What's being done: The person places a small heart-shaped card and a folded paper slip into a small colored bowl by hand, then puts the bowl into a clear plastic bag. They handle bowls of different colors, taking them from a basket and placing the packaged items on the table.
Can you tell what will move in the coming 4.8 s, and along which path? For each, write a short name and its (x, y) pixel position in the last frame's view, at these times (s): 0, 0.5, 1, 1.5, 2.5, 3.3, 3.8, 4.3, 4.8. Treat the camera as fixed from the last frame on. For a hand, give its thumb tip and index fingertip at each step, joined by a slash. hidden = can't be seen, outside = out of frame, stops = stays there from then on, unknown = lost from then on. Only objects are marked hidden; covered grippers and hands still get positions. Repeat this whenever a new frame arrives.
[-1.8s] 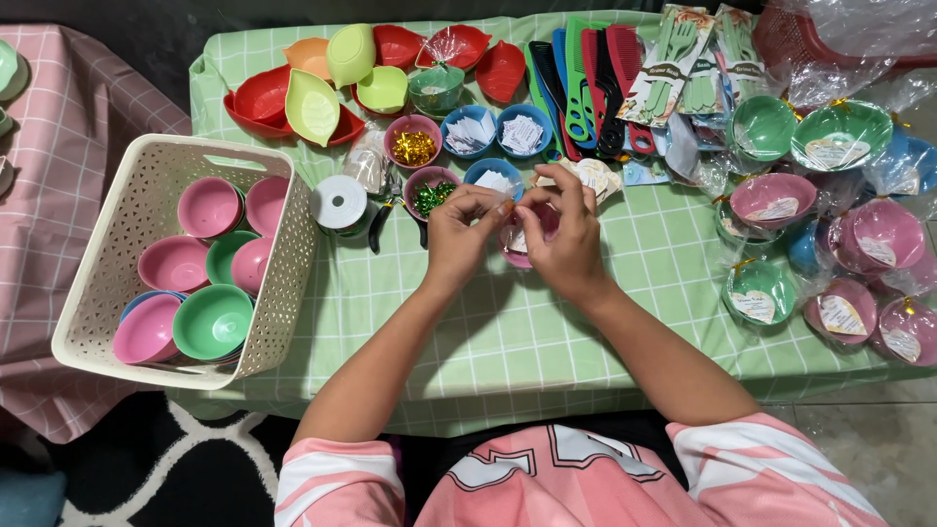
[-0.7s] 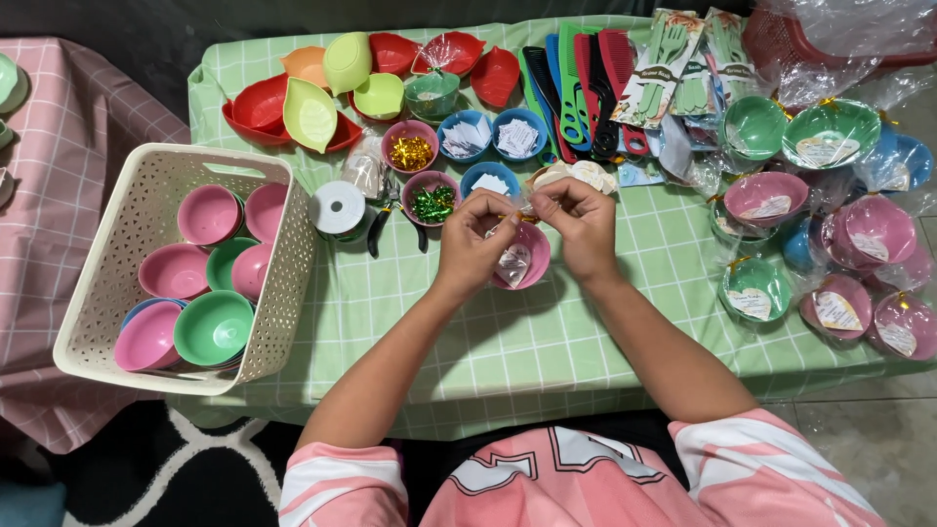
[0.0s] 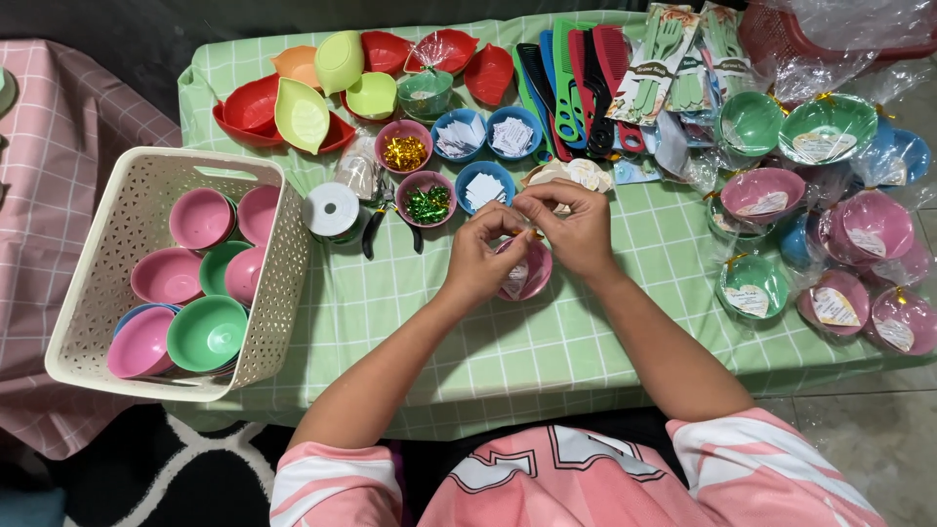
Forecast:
pink bowl wrapped in clear bag with gold tie: (521, 268) (517, 263) (593, 251) (764, 278) (775, 274) stops
clear plastic bag: hidden hidden hidden hidden hidden hidden (592, 191) (506, 246) (506, 266)
left hand: (529, 233)/(523, 234) (518, 224)/(514, 226) (558, 254)/(542, 199) (558, 256)/(562, 226) (535, 238)/(537, 214) (526, 233)/(529, 215) (522, 242)/(509, 176) (493, 209)/(492, 195) (502, 211)/(499, 206)
right hand: (511, 197)/(512, 200) (544, 181)/(549, 149) (597, 261)/(612, 238) (771, 285)/(786, 270) (815, 23)/outside unknown

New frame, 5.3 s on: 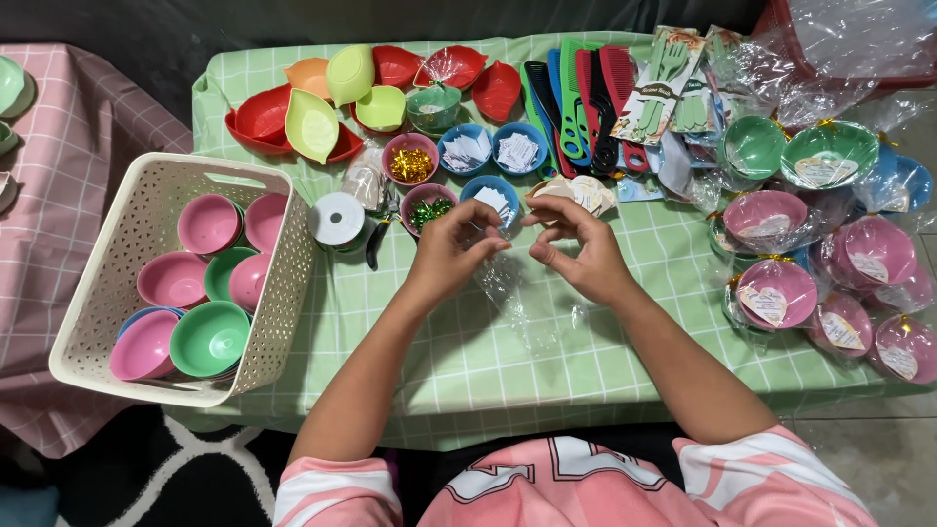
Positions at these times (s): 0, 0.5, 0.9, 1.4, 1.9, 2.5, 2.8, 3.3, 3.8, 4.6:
clear plastic bag: (530, 290) (534, 315) (562, 289) (545, 298) (533, 313) (529, 286) (528, 292) (547, 292) (542, 290) (507, 257)
small green bowl: (211, 338) (211, 338) (211, 338) (215, 329) (409, 223) (510, 200) (511, 208) (517, 210) (531, 209) (486, 175)
left hand: (508, 243)/(499, 224) (518, 264)/(512, 265) (299, 271)/(302, 265) (174, 321)/(181, 312) (367, 219)/(365, 211) (490, 204)/(473, 221) (489, 204)/(473, 224) (494, 212)/(481, 174) (515, 240)/(508, 177) (457, 192)/(457, 156)
right hand: (523, 250)/(526, 206) (557, 253)/(564, 261) (591, 226)/(585, 236) (579, 228)/(580, 255) (544, 251)/(550, 272) (538, 242)/(534, 241) (532, 256)/(529, 254) (544, 226)/(540, 220) (552, 220)/(554, 173) (610, 170)/(606, 155)

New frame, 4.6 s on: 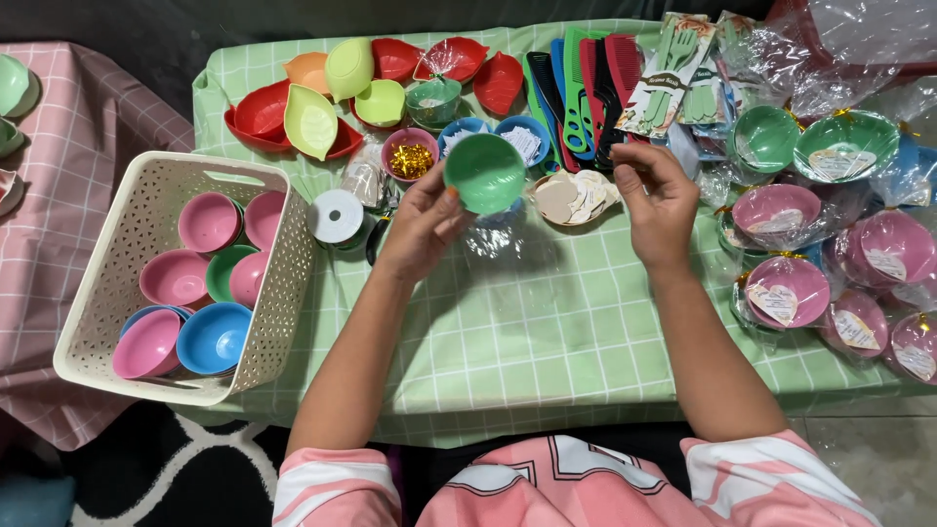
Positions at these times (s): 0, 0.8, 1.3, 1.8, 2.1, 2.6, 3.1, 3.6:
clear plastic bag: (507, 256) (521, 273) (535, 302) (542, 300) (544, 295) (549, 301) (543, 310) (533, 307)
small green bowl: (485, 173) (516, 203) (545, 232) (541, 229) (535, 221) (535, 239) (532, 273) (528, 303)
heart-shaped card: hidden (582, 189) (582, 198) (537, 222) (533, 216) (535, 233) (532, 266) (527, 297)
left hand: (455, 191)/(456, 153) (493, 218)/(496, 169) (524, 245)/(529, 197) (523, 241)/(527, 194) (514, 232)/(516, 191) (508, 224)/(503, 219) (515, 232)/(509, 239) (515, 234)/(507, 234)
right hand: (612, 167)/(608, 151) (593, 185)/(597, 182) (598, 191)/(609, 195) (547, 208)/(545, 210) (559, 208)/(549, 175) (553, 211)/(545, 204) (545, 227)/(552, 235) (531, 245)/(533, 250)

